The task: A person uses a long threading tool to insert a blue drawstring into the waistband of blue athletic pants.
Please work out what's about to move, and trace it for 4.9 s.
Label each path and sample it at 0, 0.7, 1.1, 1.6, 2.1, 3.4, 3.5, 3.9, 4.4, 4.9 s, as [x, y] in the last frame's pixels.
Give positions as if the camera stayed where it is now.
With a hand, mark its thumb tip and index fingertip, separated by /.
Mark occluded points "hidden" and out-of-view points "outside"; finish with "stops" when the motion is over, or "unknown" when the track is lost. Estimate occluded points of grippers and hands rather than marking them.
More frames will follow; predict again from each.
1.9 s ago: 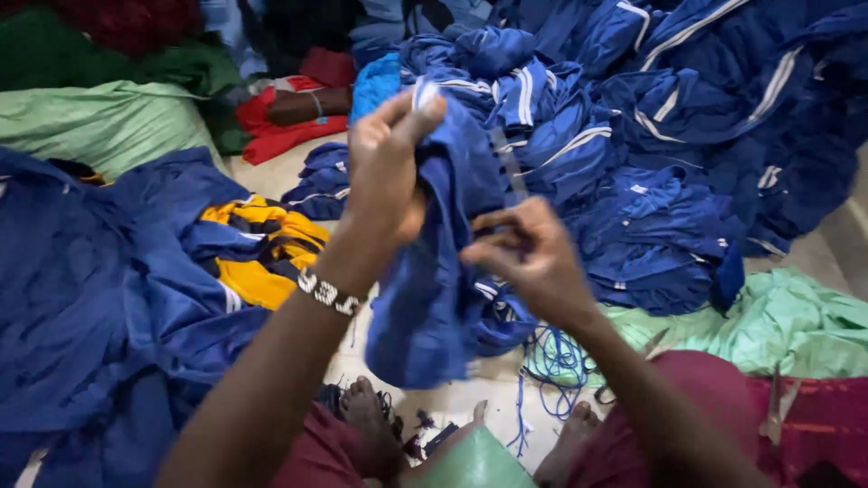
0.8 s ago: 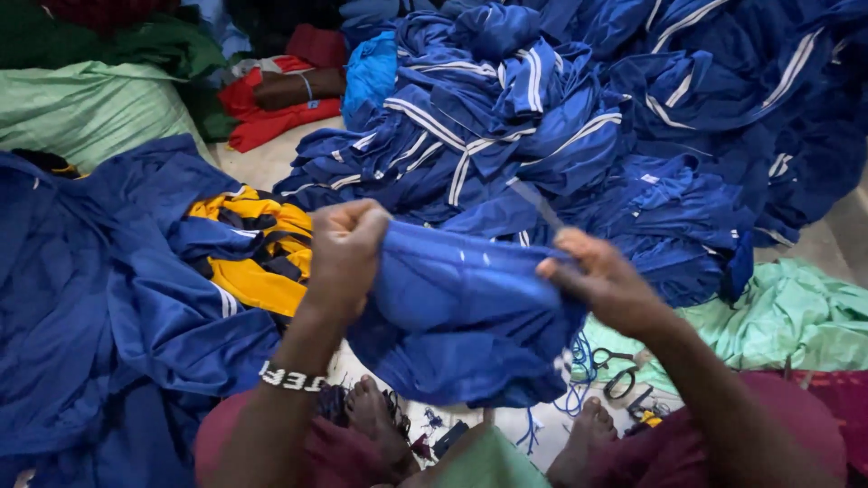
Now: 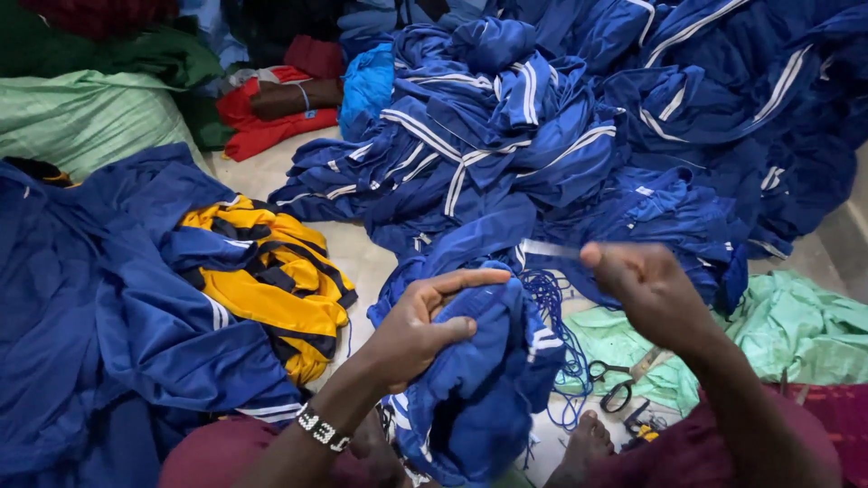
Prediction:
blue athletic pants with white stripes: [477, 373] [476, 388] [476, 391] [507, 346] [500, 371] [509, 355] [500, 349] [488, 359] [496, 366] [511, 361]
long thin metal threading tool: [553, 251] [541, 304] hidden hidden hidden hidden hidden hidden hidden hidden
left hand: [473, 333]/[510, 281] [473, 357]/[523, 300] [485, 350]/[516, 313] [445, 318]/[482, 282] [492, 315]/[495, 307] [513, 300]/[490, 329] [487, 283]/[467, 315] [488, 301]/[493, 296] [478, 305]/[496, 286] [496, 308]/[502, 307]
right hand: [589, 253]/[617, 299] [520, 306]/[544, 323] [496, 333]/[484, 305] [543, 286]/[539, 295] [503, 311]/[502, 298] [576, 260]/[520, 300] [561, 264]/[551, 295] [497, 314]/[497, 284] [490, 302]/[491, 280] [513, 286]/[514, 272]

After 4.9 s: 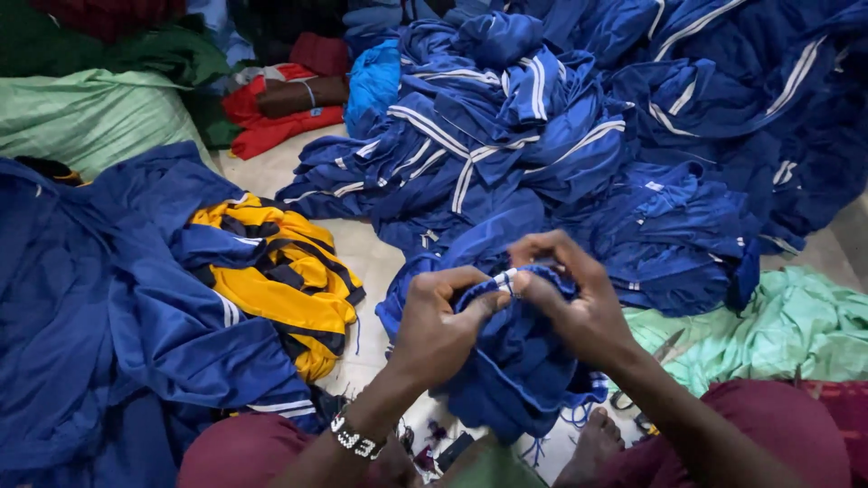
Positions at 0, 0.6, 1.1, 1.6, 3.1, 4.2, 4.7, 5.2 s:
blue athletic pants with white stripes: [513, 359] [517, 363] [522, 354] [525, 363] [512, 322] [511, 356] [504, 339] [505, 377]
left hand: [498, 305]/[504, 304] [497, 304]/[505, 300] [506, 313]/[512, 308] [521, 295]/[497, 325] [437, 296]/[476, 274] [510, 309]/[514, 299] [447, 313]/[478, 295] [501, 322]/[507, 320]
right hand: [515, 284]/[515, 270] [490, 300]/[492, 280] [538, 286]/[548, 294] [554, 251]/[525, 298] [564, 254]/[566, 253] [541, 286]/[549, 297] [546, 269]/[553, 272] [508, 295]/[522, 314]

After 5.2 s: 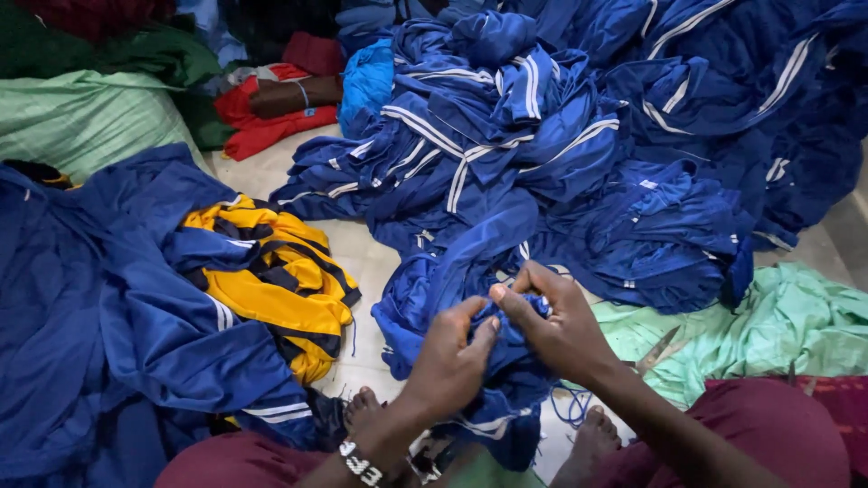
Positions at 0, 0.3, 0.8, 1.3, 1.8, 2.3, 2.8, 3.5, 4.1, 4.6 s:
blue athletic pants with white stripes: [502, 380] [512, 367] [478, 353] [456, 312] [504, 356] [496, 359] [499, 378] [500, 379] [500, 384] [507, 390]
left hand: [497, 325]/[503, 322] [510, 318]/[508, 343] [474, 284]/[447, 343] [373, 261]/[369, 307] [461, 308]/[463, 300] [433, 331]/[467, 292] [475, 335]/[477, 334] [468, 338]/[479, 321] [478, 338]/[486, 330] [491, 330]/[483, 364]
right hand: [503, 297]/[518, 315] [571, 275]/[518, 310] [526, 326]/[542, 306] [610, 257]/[610, 239] [508, 293]/[515, 285] [509, 305]/[508, 290] [495, 319]/[492, 293] [490, 331]/[485, 306] [500, 321]/[510, 327] [527, 291]/[494, 332]

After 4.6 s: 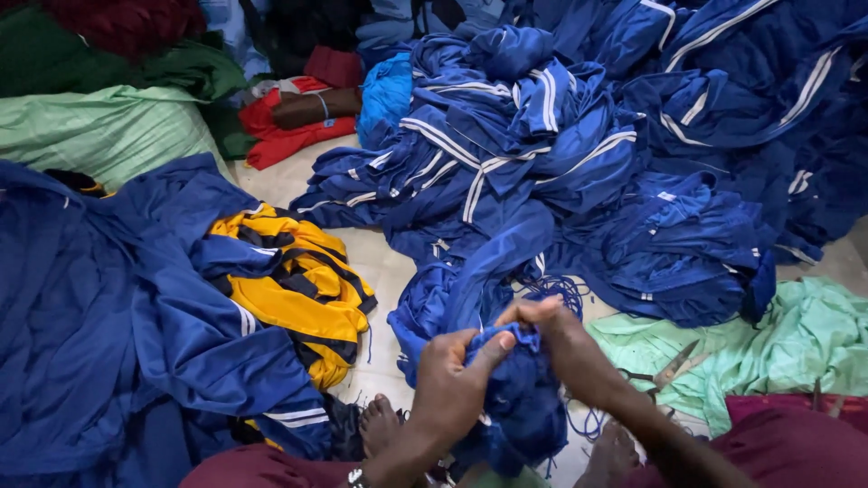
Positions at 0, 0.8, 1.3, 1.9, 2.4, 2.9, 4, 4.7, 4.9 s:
blue athletic pants with white stripes: [518, 400] [486, 363] [489, 371] [523, 391] [521, 369] [512, 347] [531, 349] [485, 333] [505, 347]
left hand: [502, 340]/[494, 373] [428, 306]/[442, 339] [465, 314]/[460, 345] [496, 341]/[497, 329] [498, 313]/[504, 307] [423, 318]/[454, 297] [488, 309]/[477, 352] [438, 281]/[449, 310] [504, 311]/[509, 320]
right hand: [540, 301]/[505, 341] [562, 296]/[564, 297] [532, 366]/[515, 278] [496, 344]/[484, 312] [529, 292]/[537, 292] [558, 282]/[564, 273] [589, 253]/[585, 285] [581, 314]/[590, 288] [538, 346]/[530, 257]

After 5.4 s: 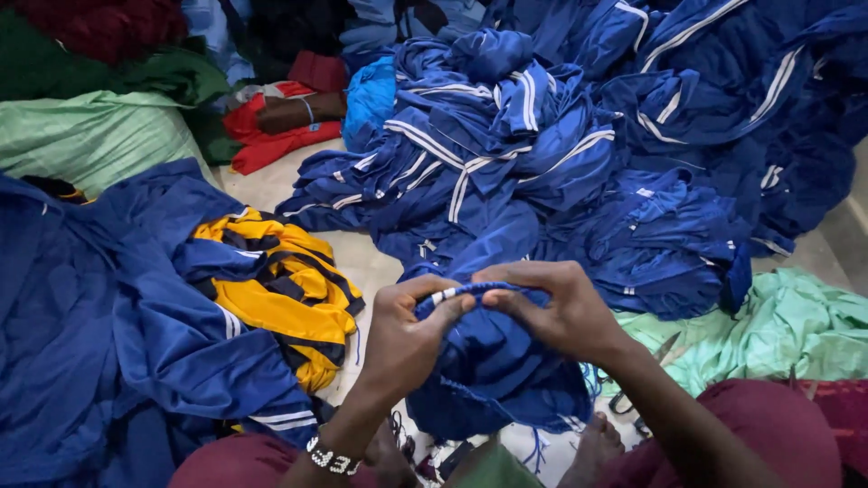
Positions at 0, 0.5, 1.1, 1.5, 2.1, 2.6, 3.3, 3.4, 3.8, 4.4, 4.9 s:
blue athletic pants with white stripes: [499, 363] [499, 365] [499, 364] [503, 361] [494, 365] [501, 372] [495, 380] [495, 379] [512, 366] [507, 386] [518, 331]
left hand: [472, 305]/[472, 304] [471, 310]/[472, 311] [459, 308]/[465, 302] [478, 329]/[478, 315] [471, 317]/[475, 311] [465, 341]/[481, 312] [477, 316]/[480, 312] [479, 324]/[483, 315] [475, 339]/[498, 321] [501, 326]/[490, 341] [464, 298]/[463, 338]
right hand: [488, 298]/[478, 287] [500, 295]/[494, 271] [508, 308]/[499, 295] [521, 300]/[526, 305] [501, 307]/[504, 299] [497, 323]/[490, 301] [478, 323]/[479, 292] [484, 326]/[483, 298] [527, 285]/[536, 291] [505, 300]/[493, 315] [606, 235]/[598, 255]

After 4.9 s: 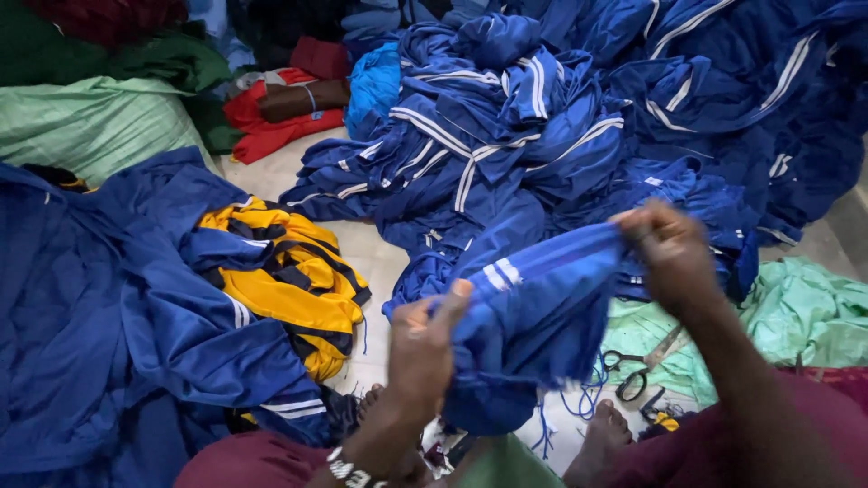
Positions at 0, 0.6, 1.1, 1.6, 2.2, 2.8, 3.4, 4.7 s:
blue athletic pants with white stripes: [522, 325] [510, 350] [485, 357] [491, 354] [495, 380] [511, 372] [502, 386] [498, 389]
left hand: [469, 292]/[467, 331] [450, 306]/[449, 350] [492, 291]/[494, 293] [446, 303]/[451, 274] [493, 322]/[497, 309] [494, 324]/[498, 312] [510, 261]/[505, 231] [525, 317]/[517, 335]
right hand: [613, 230]/[603, 250] [616, 302]/[621, 309] [506, 299]/[512, 293] [503, 291]/[502, 277] [487, 324]/[478, 294] [516, 294]/[531, 304] [507, 239]/[510, 257] [591, 205]/[568, 225]

